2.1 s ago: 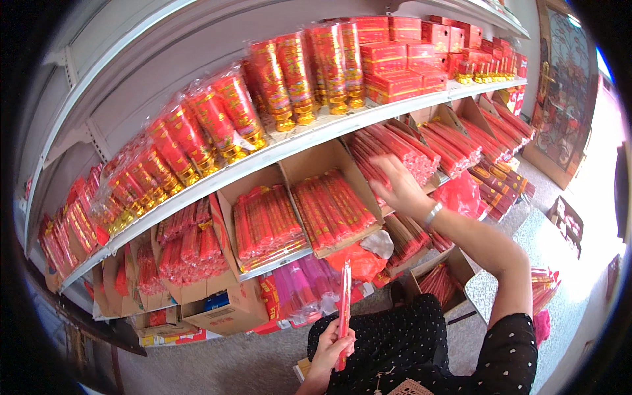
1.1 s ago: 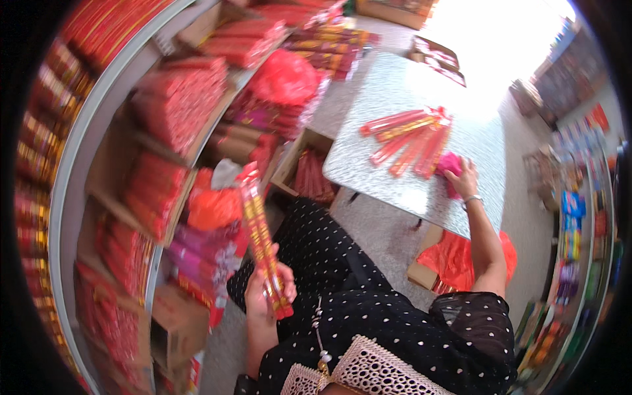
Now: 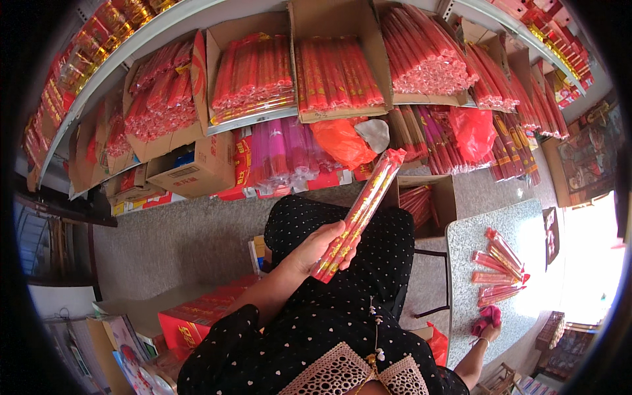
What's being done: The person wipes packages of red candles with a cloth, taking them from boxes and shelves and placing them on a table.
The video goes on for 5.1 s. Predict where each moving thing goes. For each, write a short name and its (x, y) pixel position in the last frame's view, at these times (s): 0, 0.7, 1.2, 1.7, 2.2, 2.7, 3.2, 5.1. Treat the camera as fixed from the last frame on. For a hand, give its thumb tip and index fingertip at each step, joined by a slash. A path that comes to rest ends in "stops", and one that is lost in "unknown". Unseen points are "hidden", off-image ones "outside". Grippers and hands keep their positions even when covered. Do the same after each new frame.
wrapped pair of red candles: (359, 214) (350, 201) (335, 211) (338, 203) (324, 183) (371, 179) (337, 198) (347, 216)
pink cloth: (486, 320) (414, 234) (367, 211) (356, 212) (366, 223) (360, 244) (392, 223) (364, 216)
left hand: (340, 221)/(361, 228) (345, 212)/(358, 203) (334, 221)/(347, 214) (353, 227)/(349, 202) (338, 209)/(331, 190) (360, 219)/(356, 192) (330, 204)/(347, 201) (329, 217)/(345, 205)
right hand: (492, 320)/(496, 314) (436, 210)/(421, 189) (397, 197)/(390, 184) (356, 242)/(365, 209) (379, 231)/(377, 211) (364, 249)/(357, 212) (413, 221)/(405, 199) (361, 244)/(355, 228)

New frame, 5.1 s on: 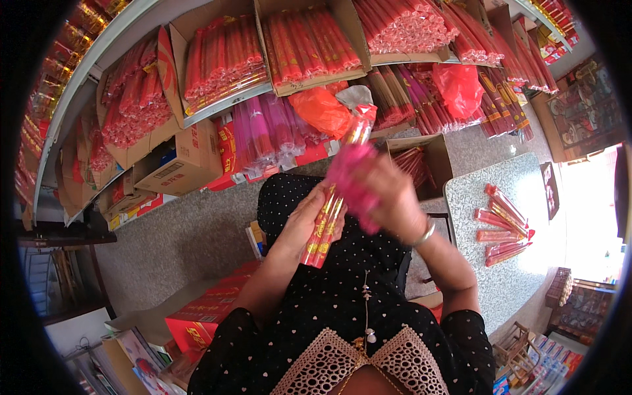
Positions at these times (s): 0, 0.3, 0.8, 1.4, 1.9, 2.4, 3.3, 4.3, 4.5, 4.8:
wrapped pair of red candles: (338, 186) (338, 189) (335, 181) (339, 191) (333, 179) (328, 178) (317, 179) (323, 191) (321, 185) (330, 195)
pink cloth: (355, 183) (361, 158) (338, 204) (382, 151) (325, 236) (318, 238) (357, 200) (346, 193) (323, 239) (365, 141)
left hand: (318, 189)/(334, 174) (317, 194)/(338, 180) (306, 191)/(327, 187) (323, 203)/(338, 182) (303, 179)/(326, 171) (292, 178)/(324, 173) (300, 179)/(329, 175) (307, 191)/(331, 196) (303, 184)/(323, 190) (310, 190)/(338, 202)
right hand: (355, 214)/(347, 197) (367, 171)/(363, 152) (351, 225)/(341, 207) (387, 161)/(389, 137) (344, 254)/(326, 240) (335, 257)/(325, 246) (362, 216)/(360, 188) (348, 207)/(343, 184) (335, 256)/(326, 243) (369, 149)/(367, 125)

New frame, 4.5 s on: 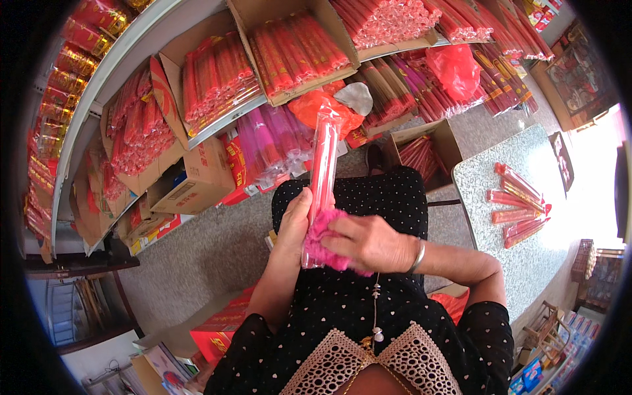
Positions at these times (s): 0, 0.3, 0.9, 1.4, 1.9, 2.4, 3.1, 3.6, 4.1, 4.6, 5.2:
wrapped pair of red candles: (322, 188) (332, 196) (330, 196) (315, 176) (299, 159) (291, 149) (321, 176) (322, 175) (330, 176) (328, 177) (325, 179)
pink cloth: (329, 240) (357, 138) (356, 142) (330, 189) (316, 270) (346, 239) (356, 163) (362, 220) (359, 219) (354, 223) (355, 211)
left hand: (304, 190)/(325, 192) (311, 194)/(340, 201) (311, 197)/(336, 191) (296, 166)/(318, 165) (275, 152)/(310, 155) (260, 156)/(305, 157) (295, 187)/(322, 180) (294, 190)/(320, 170) (305, 196)/(327, 170) unknown
right hand: (343, 255)/(332, 243) (362, 145)/(356, 122) (362, 146)/(353, 122) (337, 199)/(327, 178) (336, 284)/(315, 274) (360, 254)/(343, 231) (362, 172)/(356, 141) (370, 231)/(344, 171) (361, 229)/(344, 176) (358, 235)/(340, 185) (359, 221)/(344, 173)

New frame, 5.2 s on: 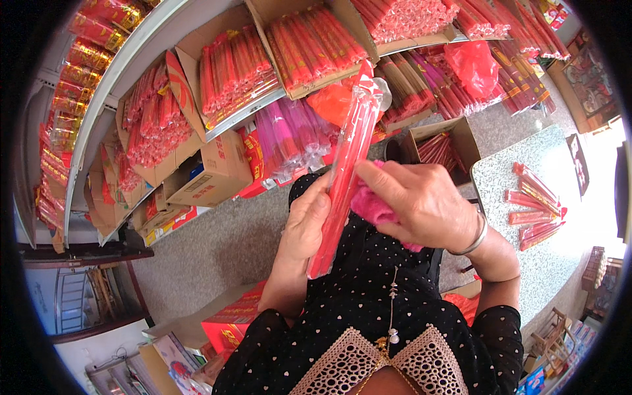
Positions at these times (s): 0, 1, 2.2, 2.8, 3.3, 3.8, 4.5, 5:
wrapped pair of red candles: (346, 173) (336, 181) (319, 173) (330, 178) (307, 151) (303, 141) (299, 122) (338, 117)
pink cloth: (375, 205) (423, 107) (320, 264) (397, 132) (373, 207) (341, 247) (343, 246) (353, 248)
left hand: (320, 192)/(341, 167) (312, 181)/(341, 178) (294, 168)/(327, 172) (299, 171)/(342, 180) (279, 145)/(319, 145) (279, 137)/(304, 129) (294, 130)/(298, 114) (326, 158)/(338, 127)
right hand: (379, 217)/(365, 166) (427, 113)/(426, 85) (340, 278)/(318, 269) (397, 126)/(402, 110) (375, 190)/(376, 183) (349, 261)/(339, 235) (334, 233)/(337, 215) (346, 231)/(336, 219)

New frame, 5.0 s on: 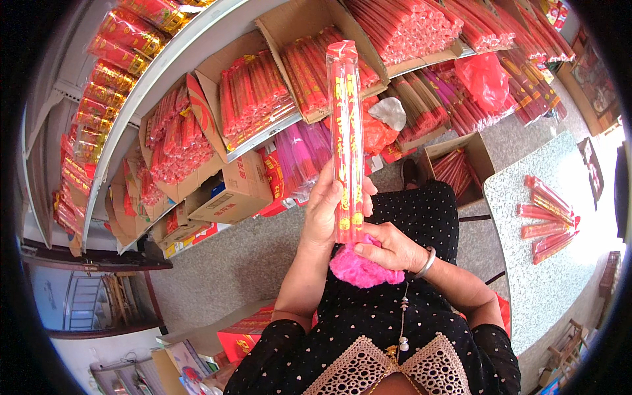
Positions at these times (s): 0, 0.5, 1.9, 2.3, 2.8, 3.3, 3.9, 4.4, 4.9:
wrapped pair of red candles: (348, 143) (345, 148) (372, 201) (357, 185) (320, 177) (253, 96) (256, 87) (258, 85) hidden
pink cloth: (363, 265) (378, 219) (440, 132) (429, 186) (411, 209) (414, 218) (402, 223) (406, 224) (407, 224)
left hand: (336, 182)/(348, 152) (331, 172)/(338, 153) (329, 226)/(359, 215) (330, 220)/(350, 201) (318, 200)/(326, 185) (245, 102)/(246, 102) (274, 118)/(276, 118) (277, 112)/(276, 111) (375, 219)/(374, 215)
right hand: (357, 249)/(348, 238) (379, 238)/(384, 202) (445, 133)/(449, 103) (427, 181)/(431, 162) (410, 205)/(412, 189) (412, 213)/(415, 200) (401, 219)/(403, 205) (404, 219)/(407, 207) (408, 214)/(408, 211)

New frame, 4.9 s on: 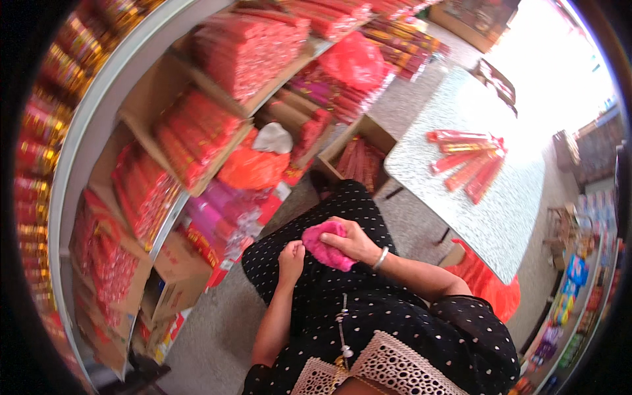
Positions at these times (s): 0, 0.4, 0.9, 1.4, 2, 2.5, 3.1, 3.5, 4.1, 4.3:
pink cloth: (327, 245) (462, 197) (490, 218) (489, 218) (489, 217) (491, 217) (492, 153) (244, 311) (219, 271) (199, 202)
wrapped pair of red candles: (460, 135) (460, 135) (460, 135) (467, 139) (463, 132) (265, 158) (146, 286) (159, 329) (213, 281) (221, 282)
left hand: (302, 247)/(300, 243) (310, 235)/(310, 231) (392, 153)/(389, 147) (431, 144)/(439, 131) (437, 147)/(439, 146) (268, 266)/(287, 221) (191, 334)/(191, 292) (200, 353)/(197, 324) (236, 328)/(244, 292) (240, 327)/(251, 291)
right hand: (322, 237)/(322, 233) (465, 189)/(467, 183) (490, 219)/(497, 212) (488, 223)/(496, 215) (489, 223)/(496, 215) (497, 211)/(492, 211) (495, 142)/(491, 128) (255, 312)/(230, 302) (240, 274)/(205, 264) (214, 205)/(187, 188)

